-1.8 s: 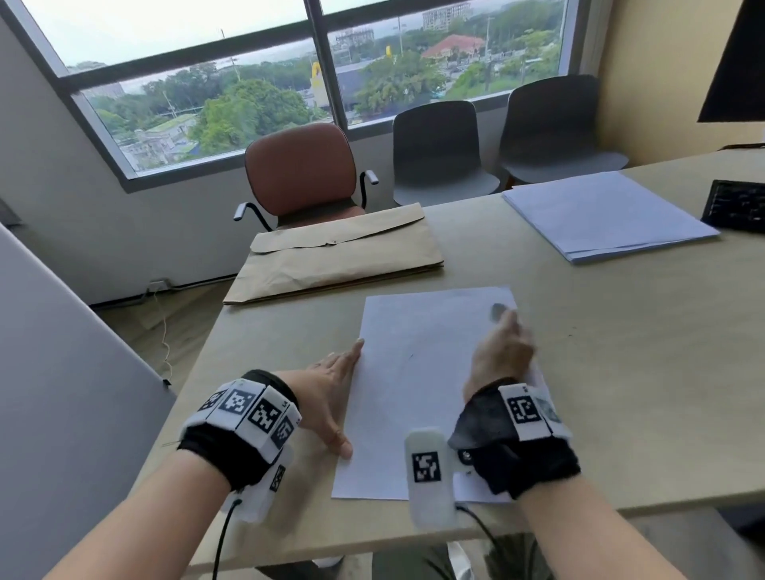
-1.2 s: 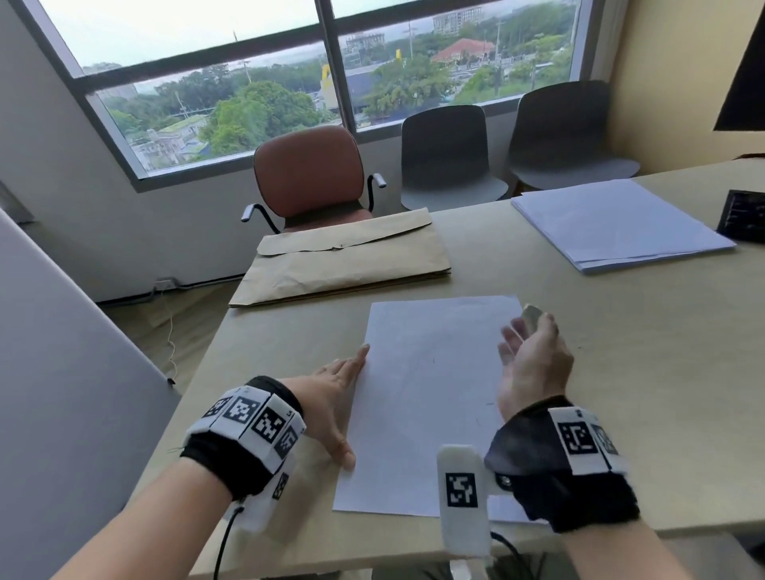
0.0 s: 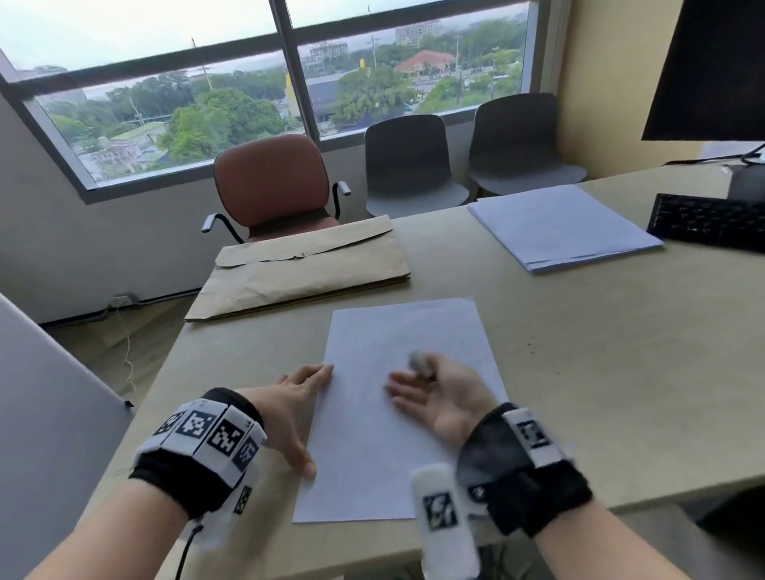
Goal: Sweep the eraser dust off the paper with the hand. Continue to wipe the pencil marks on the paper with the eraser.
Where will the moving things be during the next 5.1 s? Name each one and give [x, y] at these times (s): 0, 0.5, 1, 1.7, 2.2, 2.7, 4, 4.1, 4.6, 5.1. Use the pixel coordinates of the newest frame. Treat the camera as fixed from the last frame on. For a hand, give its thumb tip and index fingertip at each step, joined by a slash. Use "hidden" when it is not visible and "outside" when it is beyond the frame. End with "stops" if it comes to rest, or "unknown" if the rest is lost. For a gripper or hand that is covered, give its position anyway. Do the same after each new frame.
small white eraser: [420, 362] [354, 370] [471, 315] [327, 400] [547, 277] [535, 276] [480, 335] [475, 388] [478, 280] [423, 327]
white paper sheet with pencil marks: [406, 401] [406, 401] [406, 401] [406, 401] [406, 401] [406, 401] [406, 401] [406, 401] [401, 420] [385, 421]
left hand: [314, 474]/[331, 358] [313, 477]/[326, 355] [311, 473]/[330, 354] [313, 477]/[327, 355] [313, 472]/[334, 356] [346, 340]/[334, 355] [433, 449]/[453, 345] [433, 448]/[453, 344] [418, 447]/[438, 346] [411, 403]/[405, 320]
right hand: [415, 358]/[413, 365] [357, 362]/[345, 374] [473, 308]/[458, 312] [327, 390]/[318, 407] [551, 277]/[532, 279] [531, 271]/[524, 278] [473, 335]/[479, 344] [473, 392]/[473, 401] [473, 280]/[477, 288] [418, 328]/[423, 330]

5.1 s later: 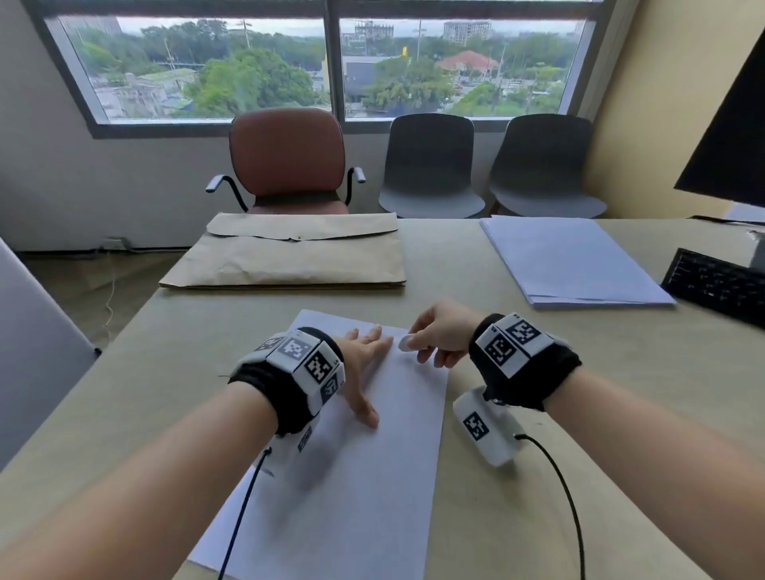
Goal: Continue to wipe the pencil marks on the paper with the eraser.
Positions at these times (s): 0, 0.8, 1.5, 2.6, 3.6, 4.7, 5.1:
small white eraser: [406, 343] [386, 353] [387, 357] [385, 379] [382, 391] [393, 365] [389, 351]
white paper sheet with pencil marks: [347, 437] [335, 431] stops
right hand: [401, 344]/[406, 346] [387, 348]/[397, 366] [387, 355]/[403, 374] [386, 378]/[409, 387] [381, 389]/[407, 402] [388, 360]/[406, 370] [382, 351]/[397, 364]

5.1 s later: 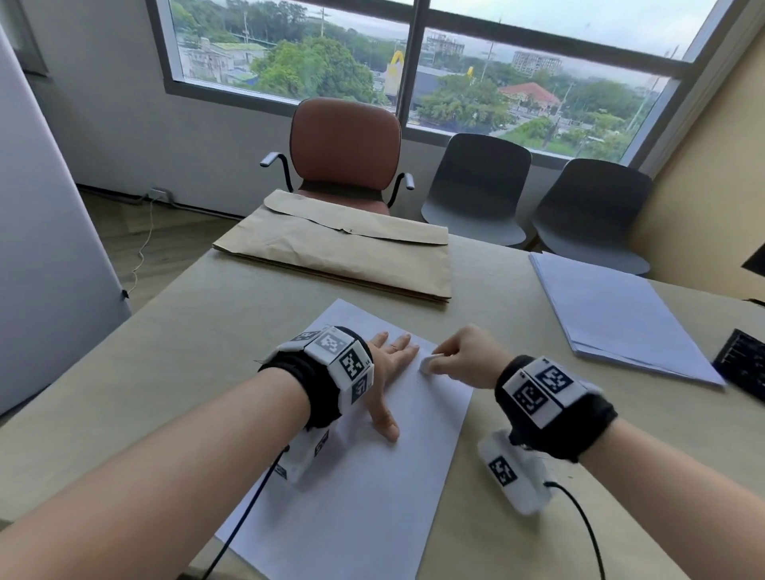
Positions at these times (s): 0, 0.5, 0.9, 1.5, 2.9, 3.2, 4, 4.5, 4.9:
small white eraser: [428, 365] [404, 413] [401, 419] [413, 394] [426, 389] [421, 418] [419, 426] [406, 464] [434, 381]
left hand: [391, 437]/[415, 341] [392, 441]/[415, 342] [383, 445]/[414, 341] [381, 448]/[414, 341] [384, 449]/[426, 353] stops
right hand: [420, 363]/[433, 380] [398, 413]/[435, 432] [401, 417]/[435, 432] [410, 389]/[412, 403] [421, 387]/[422, 388] [413, 409]/[425, 419] [415, 422]/[421, 433] [403, 461]/[414, 473] [426, 376]/[427, 378]

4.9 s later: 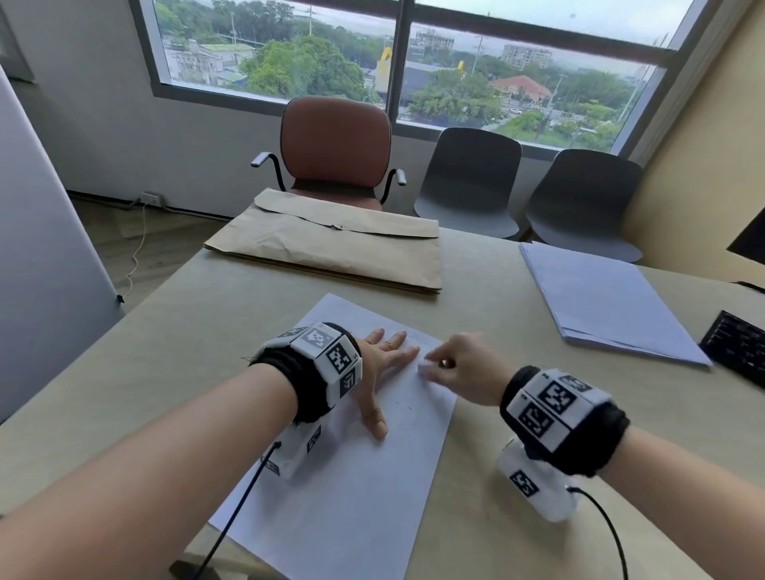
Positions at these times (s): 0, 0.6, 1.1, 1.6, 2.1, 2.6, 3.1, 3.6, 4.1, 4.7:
small white eraser: [426, 370] [404, 411] [410, 373] [407, 417] [420, 400] [425, 394] [416, 430] [432, 391] [433, 432] [432, 441]
right hand: [417, 365]/[419, 367] [401, 405]/[413, 423] [407, 370]/[411, 381] [406, 418]/[431, 434] [416, 397]/[448, 413] [422, 392]/[432, 410] [414, 426]/[446, 447] [426, 385]/[450, 405] [427, 427]/[460, 450] [428, 436]/[463, 455]

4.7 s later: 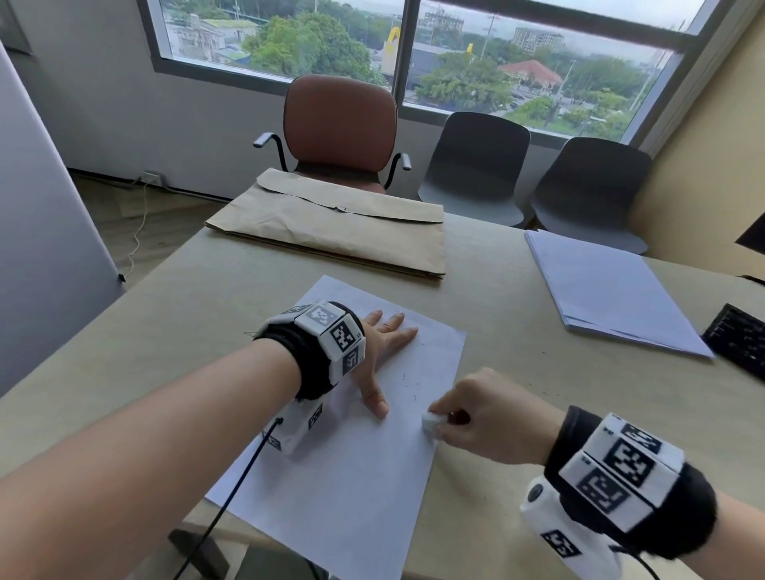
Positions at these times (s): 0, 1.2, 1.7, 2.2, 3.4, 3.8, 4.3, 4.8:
small white eraser: [432, 422] [415, 395] [420, 399] [424, 402] [443, 392] [446, 394] [435, 421] [451, 384]
left hand: [378, 416]/[413, 323] [396, 440]/[427, 336] stops
right hand: [428, 417]/[462, 437] [414, 392]/[448, 404] [422, 388]/[458, 400] [419, 399]/[438, 417] [436, 387]/[457, 404] [441, 388]/[460, 410] [432, 415]/[468, 438] [449, 378]/[484, 396]

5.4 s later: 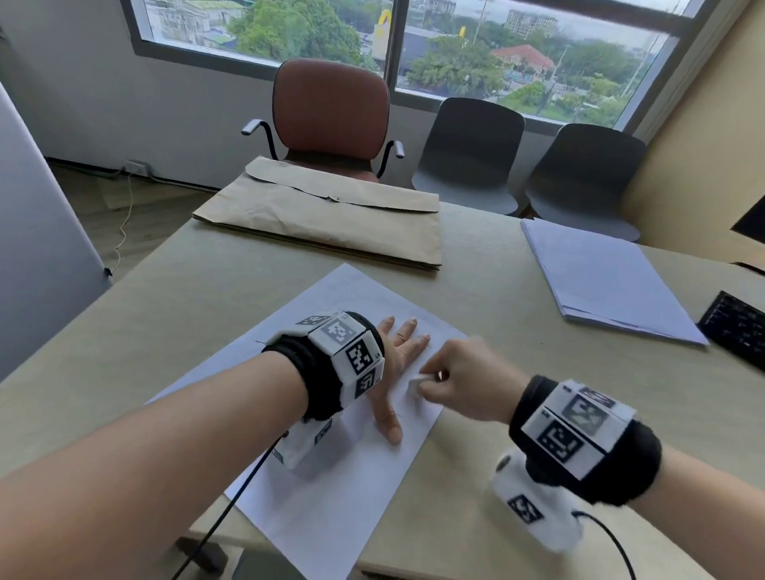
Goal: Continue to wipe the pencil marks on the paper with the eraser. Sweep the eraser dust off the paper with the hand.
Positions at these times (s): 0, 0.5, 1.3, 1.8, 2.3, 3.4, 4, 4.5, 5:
small white eraser: [418, 386] [428, 380] [492, 335] [399, 376] [353, 338] [443, 393] [590, 376] [440, 346] hidden
left hand: [394, 438]/[426, 330] [394, 440]/[424, 329] [379, 304]/[369, 324] [322, 340]/[365, 303] [299, 325]/[359, 294] [297, 329]/[360, 306] [348, 352]/[361, 294] [410, 397]/[440, 325] [406, 403]/[438, 324]
right hand: [418, 377]/[447, 394] [423, 376]/[461, 389] [485, 341]/[483, 341] [394, 359]/[395, 371] [352, 317]/[344, 331] [438, 366]/[432, 386] [591, 359]/[580, 367] [437, 345]/[442, 353] [428, 353]/[448, 366]

